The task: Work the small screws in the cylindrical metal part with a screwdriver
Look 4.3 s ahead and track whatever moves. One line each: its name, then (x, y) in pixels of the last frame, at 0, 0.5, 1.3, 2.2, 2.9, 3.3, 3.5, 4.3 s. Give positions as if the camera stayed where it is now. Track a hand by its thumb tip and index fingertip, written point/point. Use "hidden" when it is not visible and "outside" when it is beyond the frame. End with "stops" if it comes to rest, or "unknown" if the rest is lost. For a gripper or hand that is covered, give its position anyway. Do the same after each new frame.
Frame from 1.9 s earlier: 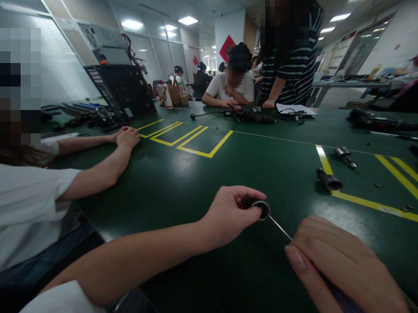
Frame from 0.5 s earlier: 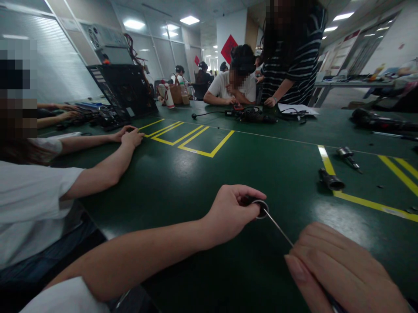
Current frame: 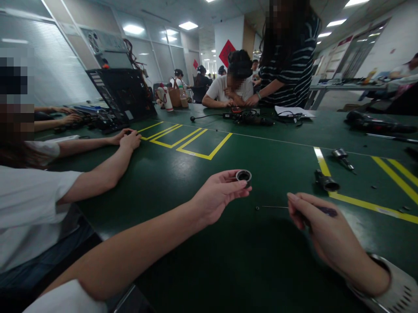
cylindrical metal part: (243, 177) (246, 181) (260, 208) (256, 210) stops
purple-handled screwdriver: (304, 209) (304, 212) (316, 234) (298, 258) (298, 261) (299, 260) (297, 260) (295, 260)
left hand: (246, 185)/(248, 175) (248, 188)/(247, 175) (265, 213)/(268, 200) (260, 209)/(266, 199) (258, 208)/(265, 199) (260, 210)/(264, 198) stops
right hand: (285, 195)/(290, 215) (278, 201)/(291, 227) (294, 220)/(302, 252) (284, 247)/(283, 273) (284, 248)/(282, 274) (283, 245)/(281, 270) (284, 249)/(281, 274) (282, 249)/(279, 273)

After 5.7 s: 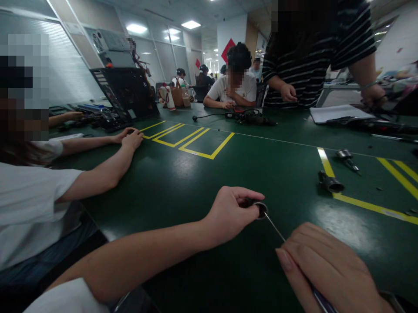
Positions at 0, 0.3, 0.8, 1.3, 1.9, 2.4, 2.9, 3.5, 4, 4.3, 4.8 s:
cylindrical metal part: (259, 210) (258, 209) (253, 187) (269, 154) (276, 161) (278, 165) stops
purple-handled screwdriver: (298, 263) (299, 261) (323, 214) (310, 178) (317, 173) (306, 178) (312, 176) stops
left hand: (263, 210)/(267, 197) (264, 210)/(267, 199) (258, 198)/(260, 177) (276, 163)/(271, 153) (287, 168)/(281, 164) (285, 171)/(282, 169) (287, 173)/(283, 171) (287, 174)/(284, 171) (287, 171)/(283, 170) (288, 172)/(283, 169) (285, 170)/(282, 168)
right hand: (284, 250)/(283, 275) (287, 247)/(286, 273) (304, 202)/(303, 219) (297, 170)/(295, 173) (309, 163)/(304, 168) (295, 170)/(294, 176) (300, 169)/(297, 175) (309, 165)/(304, 171) (305, 166)/(302, 172) (310, 165)/(306, 169) (305, 165)/(304, 169)

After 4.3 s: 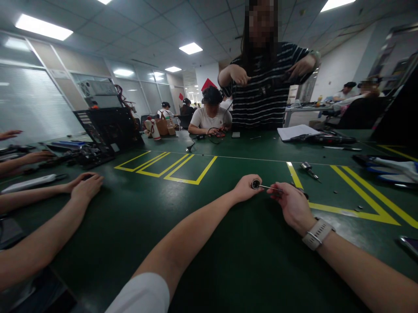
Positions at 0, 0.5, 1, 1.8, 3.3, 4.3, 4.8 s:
purple-handled screwdriver: (276, 190) (277, 191) (279, 192) (280, 192) (277, 190) (276, 179) (278, 184)
right hand: (275, 182)/(274, 186) (272, 183)/(272, 186) (268, 185)/(269, 189) (270, 184)/(270, 189) (271, 182)/(272, 187) (282, 171)/(282, 177) unknown

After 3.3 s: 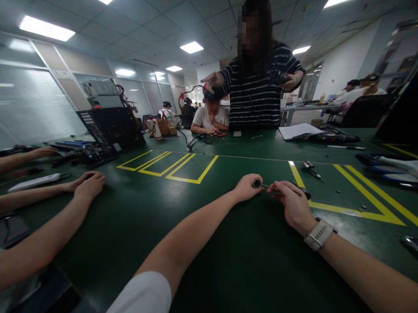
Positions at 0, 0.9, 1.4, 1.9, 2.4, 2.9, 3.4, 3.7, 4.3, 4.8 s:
purple-handled screwdriver: (279, 190) (278, 179) (279, 183) (280, 187) (281, 191) (277, 190) (277, 196) (281, 193) (284, 194) (280, 194)
right hand: (273, 181)/(273, 186) (283, 170)/(283, 176) unknown

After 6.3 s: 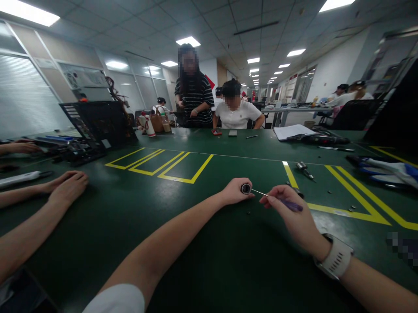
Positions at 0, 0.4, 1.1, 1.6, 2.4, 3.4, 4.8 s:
purple-handled screwdriver: (278, 200) (267, 203) (269, 203) (273, 199) (271, 200) (270, 200) (277, 203)
right hand: (268, 197)/(266, 197) (259, 202)/(259, 205) (259, 200)/(261, 204) (263, 196)/(265, 199) (261, 198)/(264, 200) (266, 195)/(270, 198) (269, 201)/(272, 203)

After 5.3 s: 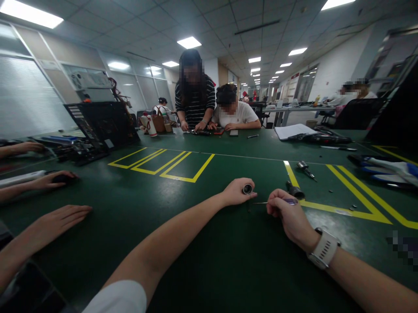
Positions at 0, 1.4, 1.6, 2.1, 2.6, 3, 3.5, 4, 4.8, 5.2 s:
cylindrical metal part: (247, 190) (246, 193) (247, 193) (247, 194) (244, 185) (245, 190) (246, 192) (248, 194) (233, 174) (227, 173)
purple-handled screwdriver: (276, 203) (278, 202) (278, 202) (280, 202) (277, 198) (268, 201) (267, 197) (268, 199) (260, 202) (234, 264)
left hand: (257, 197)/(253, 192) (250, 206)/(254, 200) (250, 206)/(254, 200) (252, 208)/(255, 200) (251, 194)/(249, 185) (251, 196)/(250, 193) (252, 198)/(251, 196) (253, 198)/(252, 197) (242, 175)/(235, 175) (236, 175)/(231, 173)
right hand: (268, 201)/(270, 203) (270, 201)/(271, 203) (269, 200)/(271, 202) (271, 200)/(273, 202) (268, 197)/(270, 197) (260, 200)/(257, 201) (266, 195)/(264, 198) (266, 196)/(265, 199) (253, 205)/(253, 205) (236, 284)/(227, 276)

